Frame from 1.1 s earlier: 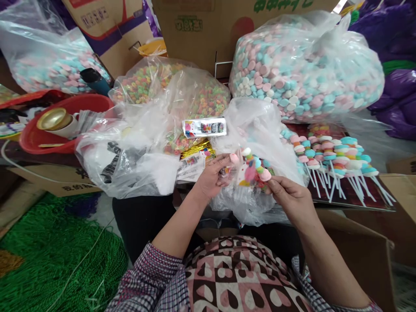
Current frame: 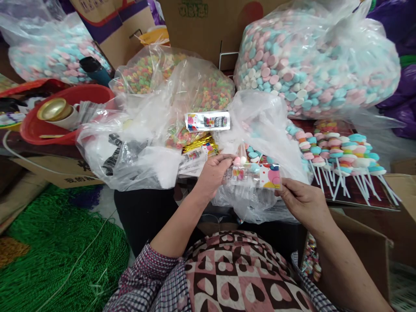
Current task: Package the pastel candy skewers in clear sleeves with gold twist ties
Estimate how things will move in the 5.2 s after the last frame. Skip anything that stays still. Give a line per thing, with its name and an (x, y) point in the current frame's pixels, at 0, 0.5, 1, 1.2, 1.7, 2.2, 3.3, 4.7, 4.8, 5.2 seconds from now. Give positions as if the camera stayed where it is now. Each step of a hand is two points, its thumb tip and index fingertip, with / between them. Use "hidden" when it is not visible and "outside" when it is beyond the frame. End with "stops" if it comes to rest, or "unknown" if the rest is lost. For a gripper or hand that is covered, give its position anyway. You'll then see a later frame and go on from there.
pastel candy skewer: (257, 170) (258, 169) (259, 172) (257, 172) (242, 165) (260, 149) (259, 142) (274, 180) (273, 181) (270, 187)
clear printed sleeve: (256, 175) (256, 182) (256, 186) (257, 188) (241, 177) (240, 177) (237, 170) (241, 177) (240, 178) (240, 182)
left hand: (235, 159)/(236, 159) (243, 157)/(243, 155) (244, 163)/(247, 158) (242, 164)/(247, 157) (230, 155)/(232, 146) (232, 165)/(230, 162) (227, 164)/(226, 173) (220, 167)/(213, 180) (220, 167)/(212, 181) (225, 171)/(217, 183)
right hand: (277, 183)/(269, 185) (278, 184)/(270, 182) (279, 186)/(271, 184) (275, 187)/(267, 185) (252, 179)/(249, 181) (253, 172)/(258, 173) (254, 161)/(255, 170) (301, 190)/(292, 190) (299, 190)/(295, 191) (297, 191)/(291, 190)

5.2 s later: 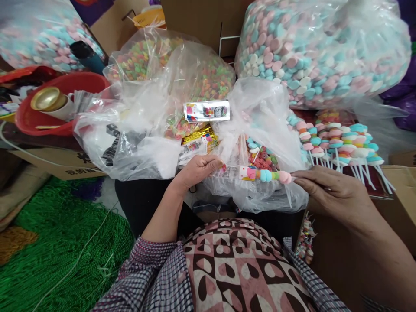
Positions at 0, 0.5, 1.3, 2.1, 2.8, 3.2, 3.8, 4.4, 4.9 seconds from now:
pastel candy skewer: (267, 176) (254, 175) (239, 163) (222, 152) (219, 155) (215, 158) (214, 160) (220, 154) (245, 129)
clear printed sleeve: (238, 172) (239, 173) (224, 153) (200, 124) (202, 131) (199, 137) (201, 142) (217, 148) (245, 130)
left hand: (223, 161)/(216, 173) (224, 163)/(218, 174) (205, 153)/(223, 141) (232, 136)/(234, 145) (230, 140)/(232, 146) (214, 136)/(221, 141) (213, 138)/(220, 147) (234, 149)/(235, 164) unknown
right hand: (294, 180)/(288, 179) (279, 184)/(276, 188) (256, 181)/(250, 176) (238, 176)/(231, 174) (237, 173)/(231, 179) (233, 178)/(227, 186) (231, 177)/(226, 187) (230, 175)/(226, 184) (241, 167)/(235, 174)

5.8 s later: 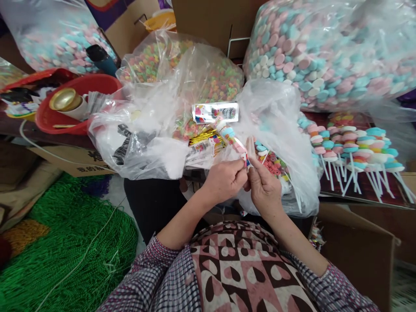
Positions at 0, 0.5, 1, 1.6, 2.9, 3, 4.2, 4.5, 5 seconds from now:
pastel candy skewer: (231, 139) (228, 138) (242, 145) (249, 146) (281, 149) (280, 150) (262, 152) (263, 151) (270, 149)
clear printed sleeve: (231, 139) (228, 138) (242, 145) (249, 146) (277, 152) (276, 153) (258, 155) (259, 154) (265, 153)
left hand: (241, 168)/(240, 177) (247, 152)/(254, 154) (246, 169)/(243, 166) (247, 158)/(247, 177) (245, 171)/(243, 172) (246, 173)/(247, 168) (241, 173)/(247, 167) (243, 173)/(250, 164) (234, 160)/(233, 168)
right hand: (250, 170)/(243, 156) (246, 174)/(239, 159) (248, 166)/(244, 157) (247, 166)/(247, 164) (297, 133)/(297, 118) (294, 134)/(294, 119) (274, 136)/(272, 136) (273, 135)/(273, 136) (283, 129)/(283, 128)

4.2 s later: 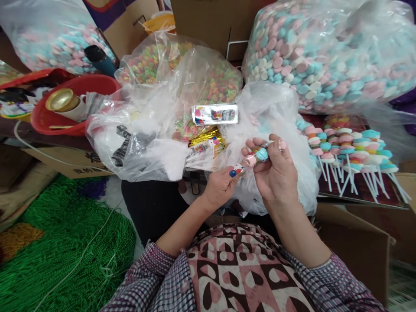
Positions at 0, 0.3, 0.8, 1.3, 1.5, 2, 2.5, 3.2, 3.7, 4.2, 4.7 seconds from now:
pastel candy skewer: (263, 154) (263, 153) (270, 151) (257, 157) (253, 157) (257, 161) (234, 146) (229, 145) (229, 146) (228, 148) (255, 168)
clear printed sleeve: (259, 157) (259, 156) (266, 155) (256, 158) (253, 159) (256, 164) (234, 147) (229, 145) (229, 147) (228, 149) (255, 168)
left hand: (241, 175)/(247, 169) (243, 174)/(251, 166) (235, 162)/(234, 170) (249, 172)/(248, 186) (251, 170)/(247, 186) (253, 176)/(259, 184) (241, 162)/(244, 162) (238, 161)/(245, 164) (238, 159)/(244, 154) (243, 161)/(243, 169) (255, 193)/(260, 207)
right hand: (275, 139)/(272, 138) (274, 137)/(273, 138) (284, 132)/(283, 130) (266, 136)/(262, 134) (259, 139)/(254, 136) (261, 139)/(252, 134) (249, 168)/(249, 165) (239, 180)/(237, 187) (240, 180)/(241, 192) (236, 179)/(237, 193) (259, 166)/(242, 155)

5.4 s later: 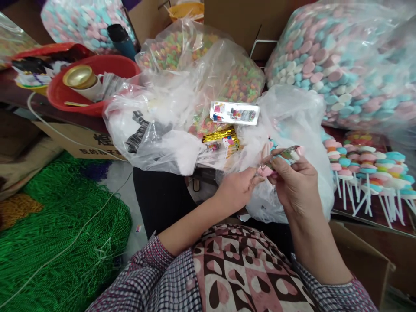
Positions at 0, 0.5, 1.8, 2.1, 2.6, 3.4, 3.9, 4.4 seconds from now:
pastel candy skewer: (280, 159) (189, 124) (204, 130) (205, 130) (214, 131) (230, 134) (245, 140) (234, 133)
clear printed sleeve: (280, 159) (189, 124) (204, 130) (205, 130) (214, 131) (230, 134) (245, 140) (234, 133)
gold twist tie: hidden hidden (228, 136) (229, 135) (221, 144) (225, 153) (234, 157) (226, 150)
left hand: (265, 178)/(264, 183) (197, 135)/(204, 147) (209, 140)/(215, 151) (209, 140)/(215, 151) (218, 143)/(220, 153) (223, 147)/(225, 161) (233, 154)/(232, 170) (229, 150)/(226, 163)

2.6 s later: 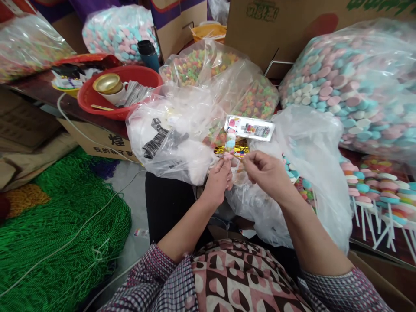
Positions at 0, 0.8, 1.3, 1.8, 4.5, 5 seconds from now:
pastel candy skewer: (230, 144) (247, 148) (262, 156) (251, 148) (399, 252) hidden
clear printed sleeve: (230, 144) (247, 148) (262, 156) (251, 148) (399, 252) hidden
gold twist tie: (236, 157) (240, 166) (250, 172) (240, 164) hidden hidden
left hand: (233, 156)/(234, 165) (238, 160)/(239, 175) (248, 169)/(247, 185) (244, 164)/(240, 177) (237, 171)/(237, 165) (238, 165)/(240, 162)
right hand: (245, 159)/(244, 164) (242, 166)/(241, 171) (248, 172)/(246, 171) (246, 168)/(241, 168) (369, 243)/(374, 240) unknown

